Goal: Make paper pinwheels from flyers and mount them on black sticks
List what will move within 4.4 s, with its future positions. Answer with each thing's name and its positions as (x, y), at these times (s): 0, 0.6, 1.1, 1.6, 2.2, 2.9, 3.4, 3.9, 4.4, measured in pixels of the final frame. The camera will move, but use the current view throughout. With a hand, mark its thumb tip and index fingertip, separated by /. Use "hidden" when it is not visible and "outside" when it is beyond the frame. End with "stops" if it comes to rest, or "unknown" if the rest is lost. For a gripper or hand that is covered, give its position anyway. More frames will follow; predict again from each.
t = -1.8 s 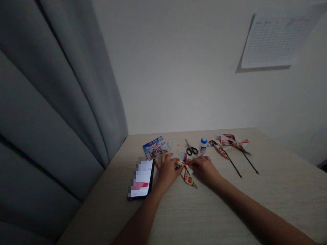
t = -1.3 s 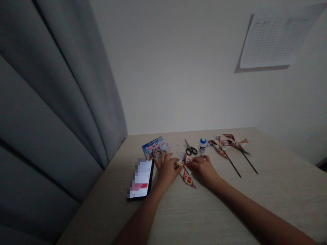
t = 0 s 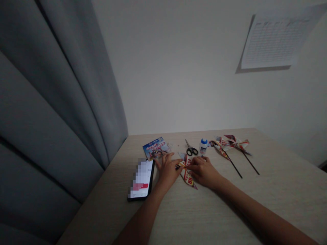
small orange pin: (178, 146) (178, 146) (178, 146) (178, 146) (178, 146) hidden hidden hidden (186, 161)
left hand: (182, 166)/(182, 161) (183, 169)/(185, 165) (184, 170)/(186, 168) (183, 170)/(185, 166) (182, 169)/(184, 163) (177, 144)/(178, 143) (178, 144)/(180, 146) (183, 155)/(184, 156) (185, 163)/(187, 164)
right hand: (191, 173)/(186, 169) (191, 173)/(185, 168) (190, 172)/(187, 171) (192, 172)/(187, 168) (192, 172)/(188, 170) (192, 171)/(188, 169) (193, 172)/(187, 167) (192, 172)/(187, 167) (192, 164)/(189, 164)

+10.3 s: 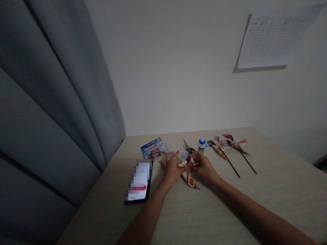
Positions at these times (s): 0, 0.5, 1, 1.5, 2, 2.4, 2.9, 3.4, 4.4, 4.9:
thin black stick: (151, 178) (151, 178) (151, 178) (151, 178) (149, 195) (149, 194) (150, 195) (164, 171) (165, 166) (168, 165)
left hand: (186, 167)/(185, 165) (184, 166)/(184, 164) (184, 166)/(182, 161) (157, 168)/(160, 164) (151, 170)/(156, 165) (150, 170)/(157, 162) (156, 170)/(162, 163) (165, 168)/(167, 163) (167, 163)/(170, 163) (174, 162)/(176, 163)
right hand: (189, 166)/(191, 158) (189, 165)/(190, 158) (190, 165)/(190, 157) (192, 165)/(191, 158) (192, 164)/(191, 157) (193, 164)/(191, 157) (193, 164)/(191, 157) (193, 164)/(190, 157) (193, 167)/(191, 166) (191, 168)/(191, 167)

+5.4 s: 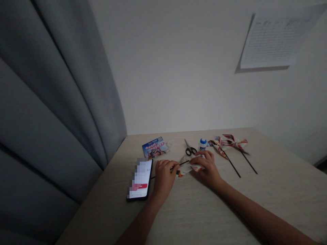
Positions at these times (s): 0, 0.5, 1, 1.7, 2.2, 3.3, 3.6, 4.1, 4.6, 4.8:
left hand: (178, 166)/(179, 167) (178, 167)/(180, 168) (178, 167)/(181, 167) (176, 165)/(181, 163) (175, 169)/(177, 166) (173, 170)/(173, 165) stops

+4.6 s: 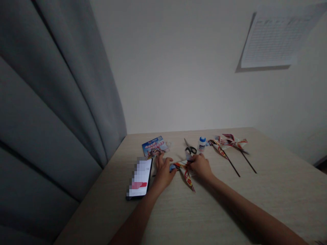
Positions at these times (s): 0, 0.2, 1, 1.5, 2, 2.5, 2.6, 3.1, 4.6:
red and white paper pinwheel: (184, 167) (185, 166) (188, 160) (188, 158) (182, 144) (178, 145) (175, 145) (177, 143) (212, 139)
thin black stick: (170, 169) (170, 169) (173, 168) (176, 169) (175, 163) (179, 170) (180, 170) (181, 168) (219, 161)
left hand: (173, 169)/(173, 162) (173, 169)/(173, 163) (170, 169)/(167, 164) (173, 171)/(174, 172) (172, 165)/(174, 166) (177, 168)/(179, 168) (178, 168)/(179, 168) (177, 167)/(179, 167) (187, 177)/(188, 170)
right hand: (190, 164)/(190, 163) (190, 163)/(190, 162) (191, 160)/(189, 157) (191, 157)/(190, 154) (190, 161)/(190, 162) (182, 162)/(179, 163) (181, 163)/(180, 165) (182, 162)/(182, 163) (217, 154)/(218, 154)

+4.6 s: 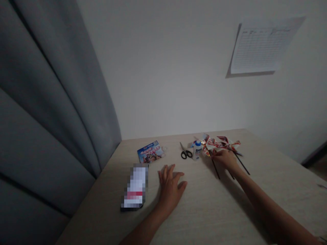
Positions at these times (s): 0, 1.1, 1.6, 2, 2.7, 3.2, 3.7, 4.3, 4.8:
white glue bottle with blue cap: (197, 150) (198, 150) (181, 145) (175, 146) stops
left hand: (183, 183)/(184, 175) (182, 183)/(183, 174) (176, 179)/(174, 170) (173, 178)/(170, 169) (176, 179)/(174, 169) (176, 178)/(175, 169) (177, 178)/(175, 169) (171, 183)/(168, 172) (168, 187)/(163, 174)
right hand: (212, 157)/(214, 157) (196, 153)/(198, 149) (180, 149)/(182, 144) (175, 148)/(177, 143) (187, 152)/(186, 147) (187, 178)/(181, 167) stops

